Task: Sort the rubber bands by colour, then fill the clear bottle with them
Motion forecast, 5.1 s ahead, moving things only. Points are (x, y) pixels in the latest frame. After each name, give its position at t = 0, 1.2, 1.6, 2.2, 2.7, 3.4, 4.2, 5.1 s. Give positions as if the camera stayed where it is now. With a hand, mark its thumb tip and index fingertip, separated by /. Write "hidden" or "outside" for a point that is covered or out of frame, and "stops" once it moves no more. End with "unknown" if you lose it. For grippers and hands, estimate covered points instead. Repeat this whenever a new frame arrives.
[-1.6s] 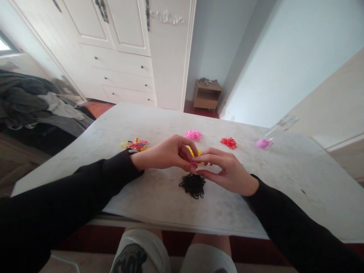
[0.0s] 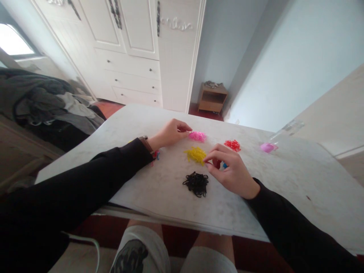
blue rubber band: hidden hidden hidden hidden hidden hidden (178, 153) (240, 158)
left hand: (190, 134)/(192, 132) (155, 141)/(150, 142) (158, 139)/(156, 139) (158, 148)/(160, 146) (157, 145)/(158, 146) (159, 153)/(162, 151) (177, 154)/(176, 150) (197, 160)/(194, 156)
right hand: (208, 164)/(204, 166) (210, 167)/(206, 171) (209, 168)/(206, 172) (208, 170)/(206, 174) (208, 171)/(205, 174) (208, 172)/(206, 176) (206, 171)/(202, 173) (235, 143)/(244, 160)

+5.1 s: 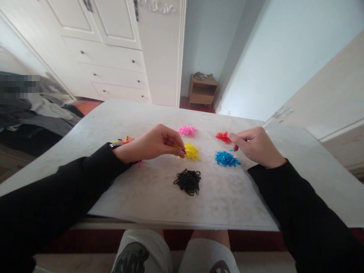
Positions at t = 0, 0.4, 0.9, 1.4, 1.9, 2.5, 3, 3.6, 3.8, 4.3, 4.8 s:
yellow rubber band: (181, 152) (182, 151) (181, 151) (183, 155) (187, 147) hidden hidden hidden hidden hidden hidden
black rubber band: hidden hidden (185, 156) hidden hidden (189, 151) (199, 177) hidden hidden hidden hidden
left hand: (187, 157)/(184, 153) (184, 155)/(183, 152) (187, 159)/(189, 148) (189, 163)/(193, 151) (187, 151)/(185, 138) (188, 156)/(188, 142) (189, 153)/(188, 144) (166, 129)/(163, 127) (150, 137)/(151, 133) (136, 141)/(140, 136) (136, 140)/(142, 135)
right hand: (227, 135)/(236, 152) (225, 140)/(239, 156) (211, 154)/(211, 156) (195, 178)/(183, 165) (200, 155)/(195, 151) (196, 172)/(183, 157) (200, 176)/(203, 181) (201, 167)/(200, 172) (201, 165)/(201, 171) (201, 166)/(202, 174) (200, 167)/(202, 174)

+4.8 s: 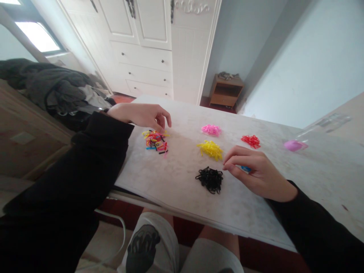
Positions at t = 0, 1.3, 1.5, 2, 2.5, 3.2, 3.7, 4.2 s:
yellow rubber band: (167, 134) (172, 129) (175, 132) (206, 150) (205, 154) (207, 154) stops
left hand: (163, 133)/(168, 129) (170, 134)/(173, 129) (174, 134)/(176, 129) (207, 154)/(209, 140) (208, 160)/(215, 144) stops
right hand: (226, 166)/(226, 174) (223, 168)/(226, 177) (223, 167)/(225, 176) (217, 171)/(207, 152) (213, 176)/(201, 158) (216, 172)/(206, 161) stops

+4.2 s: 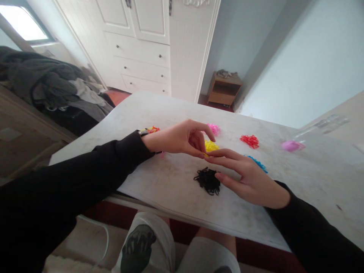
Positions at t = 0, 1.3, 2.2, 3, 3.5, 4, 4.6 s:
yellow rubber band: (206, 156) (206, 145) hidden hidden hidden hidden hidden
red rubber band: hidden hidden hidden hidden hidden (159, 132) (166, 123)
left hand: (209, 163)/(215, 145) (206, 148)/(208, 137) (202, 130)/(200, 124) (176, 114)/(175, 113) (168, 120)/(165, 120) (154, 132)/(155, 130) (164, 128)/(163, 125)
right hand: (215, 175)/(204, 162) (222, 159)/(214, 152) (224, 160)/(219, 157) unknown

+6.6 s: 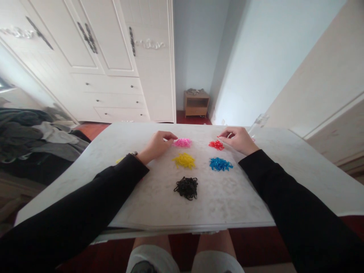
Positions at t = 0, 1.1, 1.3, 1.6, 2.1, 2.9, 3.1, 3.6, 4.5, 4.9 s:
blue rubber band: hidden hidden hidden hidden hidden hidden hidden hidden (182, 162) (218, 156)
left hand: (173, 140)/(178, 140) (172, 140)/(174, 139) (162, 138)/(161, 139) (147, 148)/(144, 148) (136, 161)/(137, 160) (154, 157)/(151, 152) (165, 159)/(165, 154) (181, 168)/(182, 158) (184, 169)/(186, 156) (183, 166)/(184, 156)
right hand: (220, 138)/(219, 139) (220, 138)/(219, 139) (219, 137)/(218, 139) (219, 137)/(219, 139) (219, 138)/(218, 140) (218, 138)/(217, 140) (215, 139)/(215, 142) (197, 159)/(195, 160) (192, 168)/(184, 166) (211, 141)/(221, 154)

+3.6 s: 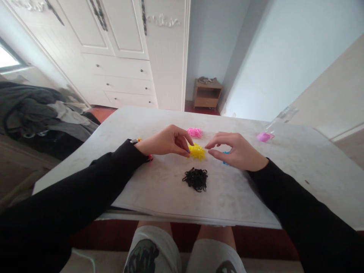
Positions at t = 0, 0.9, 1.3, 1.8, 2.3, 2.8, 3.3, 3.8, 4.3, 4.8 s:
blue rubber band: hidden (193, 152) (233, 150) hidden hidden hidden hidden hidden hidden hidden
red rubber band: hidden hidden hidden (188, 157) (190, 156) (194, 158) (233, 133) hidden hidden hidden
left hand: (191, 158)/(193, 148) (194, 160)/(197, 147) (193, 157)/(194, 146) (192, 157)/(194, 146) (193, 157)/(195, 146) (195, 159)/(196, 147) (195, 146)/(193, 144) (193, 144)/(191, 143) (192, 143)/(190, 141) (173, 135)/(168, 136)
right hand: (209, 151)/(207, 152) (204, 159)/(196, 157) (227, 132)/(235, 148) (224, 139)/(238, 152) (216, 154)/(210, 152) (205, 177)/(193, 161) (236, 125)/(233, 134) (233, 130)/(231, 135) stops

